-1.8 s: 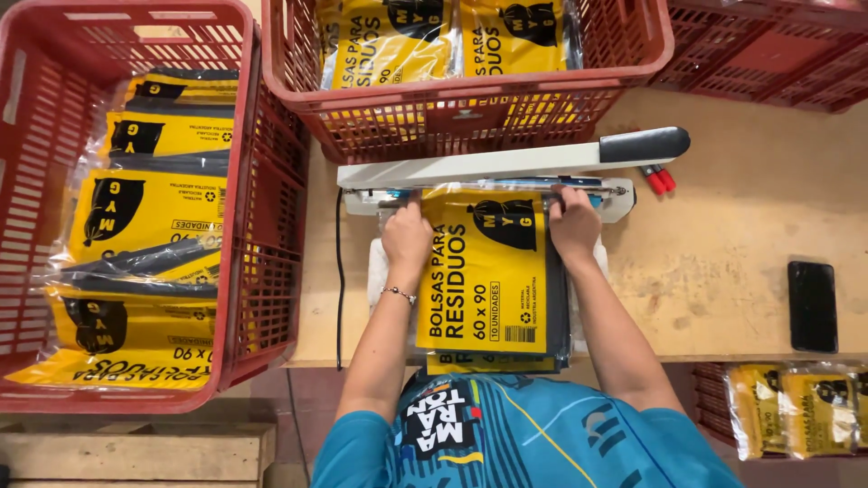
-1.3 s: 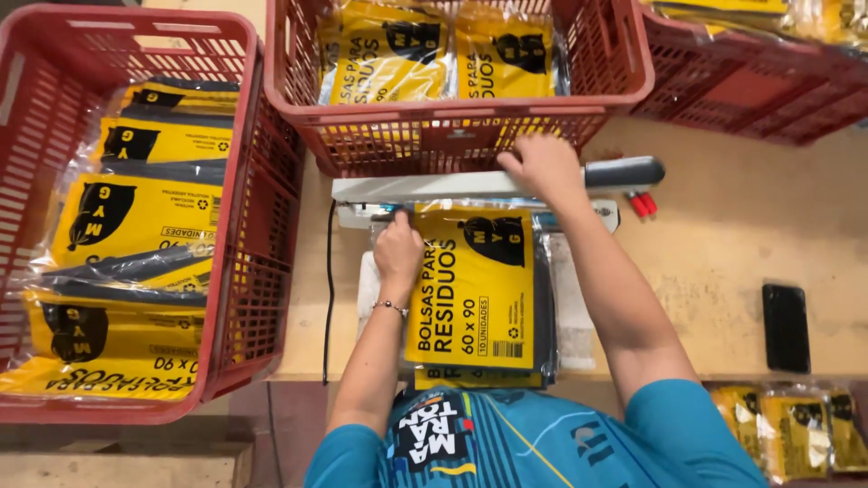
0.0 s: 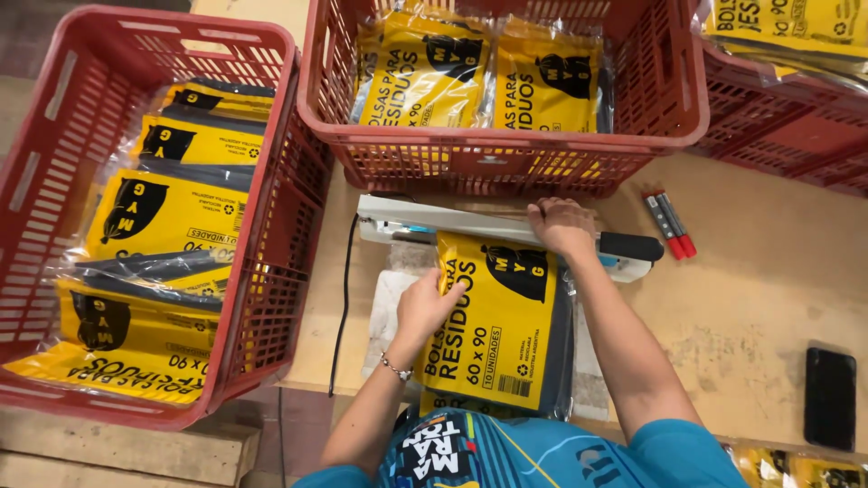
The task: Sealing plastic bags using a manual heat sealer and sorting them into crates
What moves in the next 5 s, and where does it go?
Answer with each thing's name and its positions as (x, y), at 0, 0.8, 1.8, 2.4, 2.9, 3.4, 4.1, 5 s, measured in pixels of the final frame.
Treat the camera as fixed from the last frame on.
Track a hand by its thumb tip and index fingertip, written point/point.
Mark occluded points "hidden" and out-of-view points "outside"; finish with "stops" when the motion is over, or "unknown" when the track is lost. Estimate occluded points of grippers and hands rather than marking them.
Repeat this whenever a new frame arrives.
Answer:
white heat sealer lever with black handle: (510, 228) (524, 214) (534, 214) (534, 214) (534, 214) (534, 214) (535, 224) (517, 231)
yellow pack of garbage bags: (499, 323) (501, 298) (466, 145) (420, 68) stops
yellow pack of garbage bags: (472, 408) (472, 408) (472, 408) (472, 408) (514, 363) (509, 347) (496, 331) (491, 321)
left hand: (466, 286)/(448, 279) (462, 290)/(447, 282) (335, 325)/(350, 298) (424, 323)/(406, 299) (458, 314)/(446, 313) (436, 278)/(423, 265) (427, 263)/(420, 253) (252, 261)/(249, 259)
right hand: (529, 206)/(540, 206) (539, 195)/(540, 194) (495, 211)/(515, 191) (557, 217)/(563, 218) (547, 291)/(562, 287) (568, 278)/(587, 267) (539, 209)/(546, 220) (522, 208)/(535, 203)

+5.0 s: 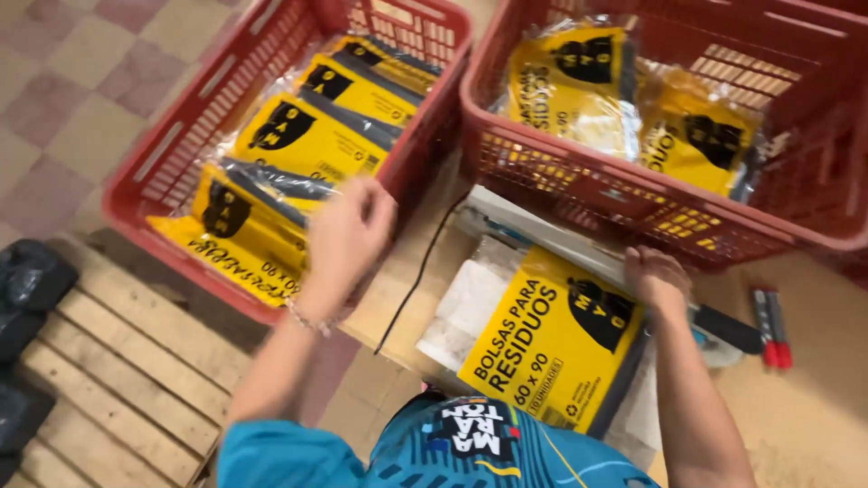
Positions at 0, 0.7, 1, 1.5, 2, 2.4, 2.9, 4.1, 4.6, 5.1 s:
white heat sealer lever with black handle: (610, 268) (624, 263) (645, 256) stops
yellow pack of garbage bags: (556, 339) (556, 339) (556, 339) (558, 338) (523, 334) (716, 76) (642, 107) stops
yellow pack of garbage bags: (255, 224) (265, 225) (262, 221) (271, 189) (280, 198) (293, 192) (303, 176) (574, 341) (559, 361) (555, 340)
left hand: (389, 199)/(385, 197) (268, 199)/(277, 199) (264, 188)/(265, 192) (320, 195)/(314, 174) (241, 187)/(239, 219) (256, 168)/(247, 173) (266, 158)/(258, 156) (537, 284)/(528, 286) (547, 338)/(549, 307) (525, 263)/(506, 245)
right hand: (625, 248)/(637, 249) (643, 244)/(649, 248) (643, 287)/(649, 295) (577, 352)/(639, 378) (551, 354)/(559, 358) (765, 107)/(820, 66) (555, 198)/(569, 173) (620, 347)/(621, 333) (648, 331)/(648, 330) (649, 310)/(661, 301)

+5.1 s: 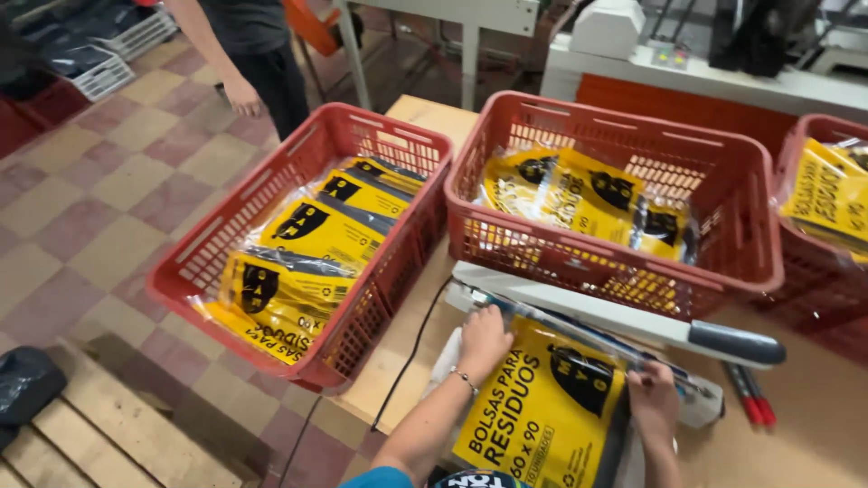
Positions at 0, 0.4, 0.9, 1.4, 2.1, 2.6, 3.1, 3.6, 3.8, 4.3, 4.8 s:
white heat sealer lever with black handle: (617, 313) (617, 313) (617, 313) (617, 313) (587, 331) (588, 330) (581, 340) (586, 338) (590, 336) (622, 320) (622, 320)
yellow pack of garbage bags: (549, 407) (546, 404) (546, 423) (543, 421) (541, 420) (545, 407) (542, 421) (545, 425) (541, 423) (552, 421) (576, 344)
left hand: (513, 334)/(495, 319) (499, 324)/(494, 326) (502, 327)/(494, 331) (505, 323)/(496, 329) (508, 327)/(495, 333) (499, 347)/(492, 360) (541, 376)/(509, 373) (547, 389)/(515, 375) (543, 393)/(515, 379) (532, 400)/(523, 398) (487, 374)/(482, 333)
right hand: (632, 373)/(642, 365) (635, 367)/(650, 357) (630, 365)/(642, 366) (621, 364)/(628, 371) (593, 310)/(607, 319) (598, 317)/(605, 328) (594, 324)/(602, 333) (598, 319)/(606, 331) (608, 314)/(609, 323) (622, 417)/(630, 412) (590, 360)/(600, 346)

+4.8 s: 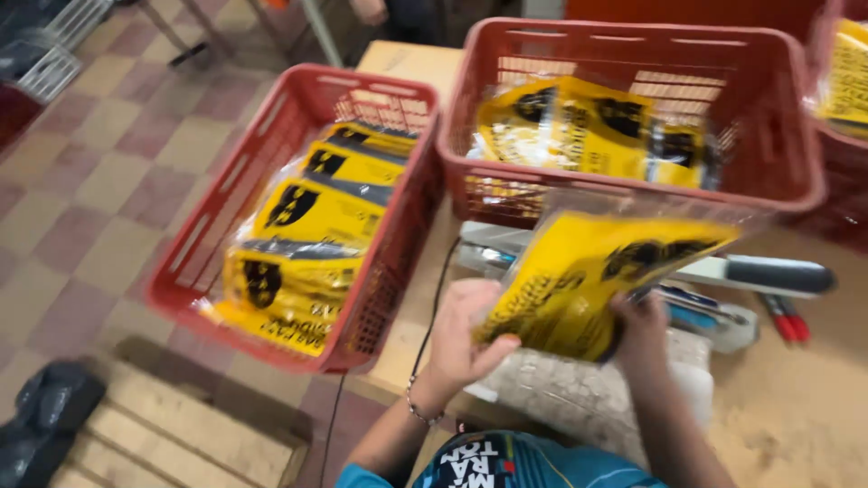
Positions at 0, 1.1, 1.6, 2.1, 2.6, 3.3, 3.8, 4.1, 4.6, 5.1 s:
yellow pack of garbage bags: (597, 282) (541, 126) stops
yellow pack of garbage bags: (289, 282) (307, 284) (216, 222) (574, 338) (575, 378) (578, 366) (576, 359) (574, 359) (586, 359) (576, 372)
yellow pack of garbage bags: hidden hidden (132, 252) (535, 279) (563, 321) hidden hidden hidden hidden hidden
left hand: (514, 339)/(501, 294) (269, 279)/(279, 265) (281, 238)/(292, 241) (536, 371)/(541, 364) (536, 335)/(524, 329) (573, 390)/(572, 337) (496, 403)/(477, 407) (484, 412)/(469, 429) (565, 396)/(570, 369) (535, 354)/(523, 318)
right hand: (614, 297)/(622, 281) (560, 215)/(556, 205) (406, 307)/(420, 246) (595, 357)/(607, 352) (632, 362)/(657, 348) (568, 376)/(582, 338) (518, 376)/(517, 337) (524, 332)/(534, 291) (543, 395)/(550, 348) (624, 362)/(663, 337)

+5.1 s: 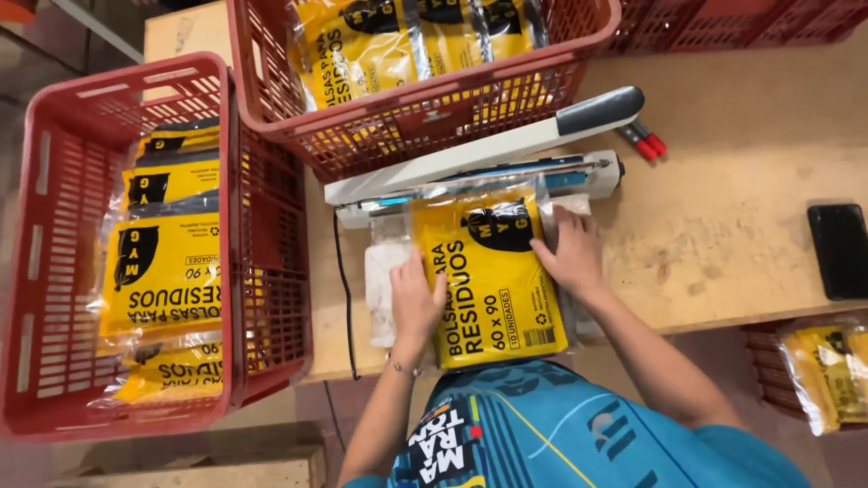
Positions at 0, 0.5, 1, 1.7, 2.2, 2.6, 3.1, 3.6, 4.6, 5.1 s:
white heat sealer lever with black handle: (484, 149) (484, 149) (484, 149) (484, 149) (484, 149) (484, 149) (474, 167) (475, 169) (475, 168) (479, 162)
yellow pack of garbage bags: (490, 275) (502, 288) (489, 286) (495, 276) (494, 270) (497, 266) (491, 273) (496, 279) (489, 273) (494, 257)
left hand: (448, 277)/(423, 250) (438, 267)/(425, 270) (417, 246)/(395, 233) (405, 216)/(399, 218) (408, 210)/(404, 213) (408, 209)/(402, 212) (408, 208)/(401, 211) (429, 231)/(413, 233) (439, 234)/(426, 243) (442, 243)/(430, 246)
right hand: (526, 245)/(551, 207) (531, 213)/(544, 206) (507, 218)/(513, 222) (545, 192)/(545, 190) (547, 185)/(543, 177) (501, 163)/(499, 162) (485, 144)/(496, 147) (489, 151)/(498, 156) (489, 153)/(499, 158) (490, 128)/(494, 129)

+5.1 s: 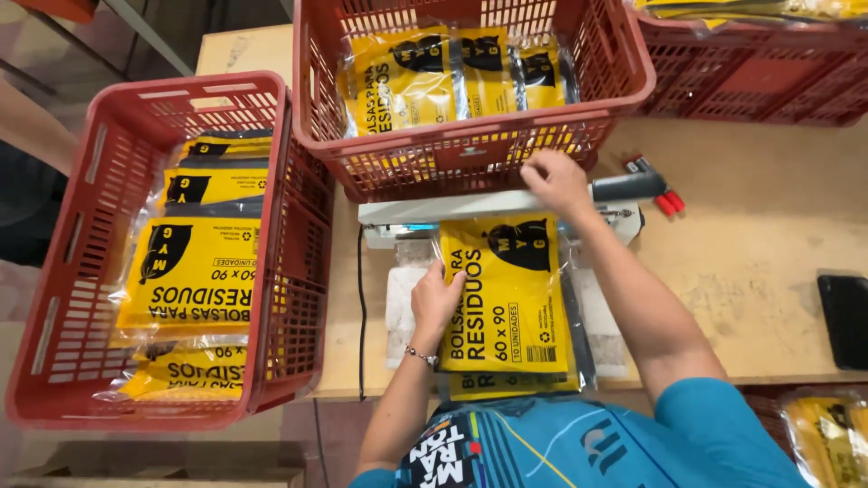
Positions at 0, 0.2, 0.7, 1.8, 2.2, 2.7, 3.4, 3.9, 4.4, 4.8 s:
white heat sealer lever with black handle: (513, 201) (507, 188) (507, 188) (507, 188) (507, 188) (507, 188) (507, 188) (507, 188) (505, 194) (489, 213)
yellow pack of garbage bags: (506, 294) (508, 295) (483, 298) (445, 231) (398, 81) stops
yellow pack of garbage bags: (513, 385) (513, 385) (513, 385) (513, 385) (513, 385) (501, 311) (492, 303) (495, 301) (493, 302) (485, 306)
left hand: (464, 274)/(451, 276) (463, 277)/(452, 286) (431, 311)/(430, 311) (292, 294)/(299, 272) (392, 310)/(385, 300) (446, 274)/(424, 271) (428, 248)/(422, 248) (430, 246)/(425, 244) (422, 243)/(416, 242) (420, 237)/(412, 242)
right hand: (520, 171)/(523, 172) (530, 204)/(529, 197) (519, 288)/(536, 256) (459, 231)/(461, 202) (488, 52)/(494, 48) (551, 259)/(573, 246) (563, 225)/(571, 213) (568, 215)/(573, 203) (513, 170)/(519, 169) (507, 191)/(520, 191)

